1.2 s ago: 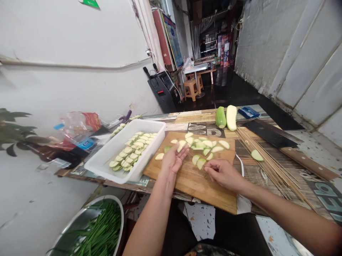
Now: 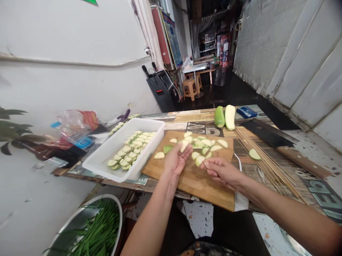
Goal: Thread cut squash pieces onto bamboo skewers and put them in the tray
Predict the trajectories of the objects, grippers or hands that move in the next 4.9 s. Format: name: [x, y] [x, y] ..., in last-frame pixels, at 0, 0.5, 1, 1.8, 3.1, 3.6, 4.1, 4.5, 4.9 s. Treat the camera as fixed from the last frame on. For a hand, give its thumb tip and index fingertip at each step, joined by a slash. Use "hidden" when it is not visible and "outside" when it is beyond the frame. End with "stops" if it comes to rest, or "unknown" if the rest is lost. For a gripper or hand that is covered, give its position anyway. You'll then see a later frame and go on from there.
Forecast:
bamboo skewer with squash slices: [198, 159] [199, 157] [237, 147] [248, 155] [193, 163] stops
half-moon squash slice: [184, 146] [191, 148] [230, 139] [240, 146] [187, 159] [188, 157] stops
half-moon squash slice: hidden hidden hidden [212, 142] [173, 148] [176, 145] [177, 144] [178, 145] [182, 147]
left hand: [181, 143]/[184, 142] [189, 146]/[191, 145] [211, 147]/[211, 143] [214, 143]/[212, 141] [171, 148]/[172, 147] [174, 145]/[174, 144] [175, 144]/[174, 144] [176, 145]/[175, 144] [181, 146]/[181, 145]
right hand: [204, 163]/[201, 169] [206, 164]/[204, 169] [247, 159]/[239, 161] [259, 168]/[250, 171] [202, 170]/[201, 177] stops

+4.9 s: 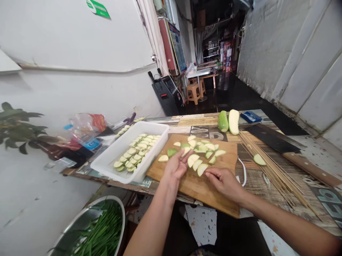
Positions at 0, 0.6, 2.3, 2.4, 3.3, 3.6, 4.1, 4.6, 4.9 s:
thin bamboo skewer: hidden hidden hidden hidden hidden hidden [266, 130] [239, 127] [202, 153]
half-moon squash slice: hidden hidden hidden hidden hidden hidden hidden [207, 137] [187, 147]
right hand: [207, 174]/[206, 181] [209, 171]/[204, 174] unknown

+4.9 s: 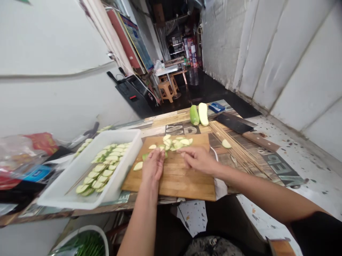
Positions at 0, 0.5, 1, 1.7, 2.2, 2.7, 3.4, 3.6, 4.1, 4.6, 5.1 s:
thin bamboo skewer: [175, 150] [162, 163] [165, 161] [166, 162] [165, 160] [169, 160] stops
half-moon squash slice: [162, 148] [145, 151] [148, 151] [150, 150] [153, 151] [155, 149] [153, 149] [154, 149] [157, 149] [159, 150] [161, 152]
left hand: [160, 149]/[159, 148] [142, 151]/[142, 150] [146, 151]/[146, 150] [149, 150]/[149, 150] [151, 151]/[151, 151] [152, 150]/[153, 150] [151, 150]/[151, 150] [151, 150]/[152, 150] [155, 150]/[154, 151] [156, 150]/[157, 150] [158, 151]/[159, 151]
right hand: [184, 155]/[177, 155] [175, 169]/[169, 166] [176, 168]/[169, 164] [176, 168]/[170, 164] [175, 167]/[170, 166] [175, 167]/[171, 166] [176, 167]/[171, 167] [176, 167]/[171, 168] [176, 167]/[171, 169] [175, 164]/[172, 170] [176, 168]/[178, 176]

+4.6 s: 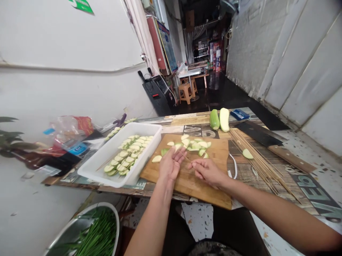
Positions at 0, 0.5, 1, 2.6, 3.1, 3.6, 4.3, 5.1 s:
thin bamboo skewer: [188, 159] [187, 161] [189, 159] hidden [194, 149] [191, 153] [192, 152] [185, 158]
half-moon squash slice: [178, 147] [179, 150] [189, 155] hidden [199, 152] [196, 157] [197, 155] [192, 162]
half-moon squash slice: hidden hidden hidden [187, 147] [178, 153] [178, 149] [174, 148] [170, 146]
left hand: [175, 147]/[176, 148] [176, 149]/[177, 148] [190, 152]/[193, 152] [193, 151]/[192, 141] [180, 158]/[179, 148] [181, 152]/[180, 145] unknown
right hand: [193, 164]/[189, 170] [193, 168]/[193, 176] [195, 164]/[195, 171] unknown

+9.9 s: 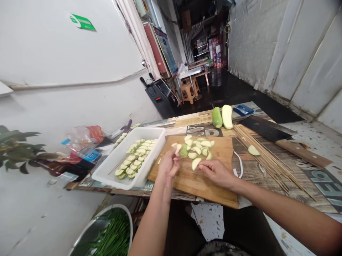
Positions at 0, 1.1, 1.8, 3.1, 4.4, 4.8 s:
thin bamboo skewer: [189, 158] [206, 138] [201, 144] [187, 154] stops
half-moon squash slice: [196, 164] [209, 141] [204, 147] [196, 160] [196, 163] [196, 163]
half-moon squash slice: [178, 149] [205, 136] [200, 142] [191, 156] [190, 159] [190, 159]
half-moon squash slice: hidden hidden [183, 149] [174, 147] stops
left hand: [177, 147]/[177, 146] [188, 151]/[186, 146] [187, 153]/[185, 150] [174, 149]/[172, 147] stops
right hand: [201, 167]/[197, 174] [212, 147]/[207, 152] [209, 151]/[205, 158] [202, 164]/[198, 170] [201, 166]/[198, 173] [202, 166]/[200, 174]

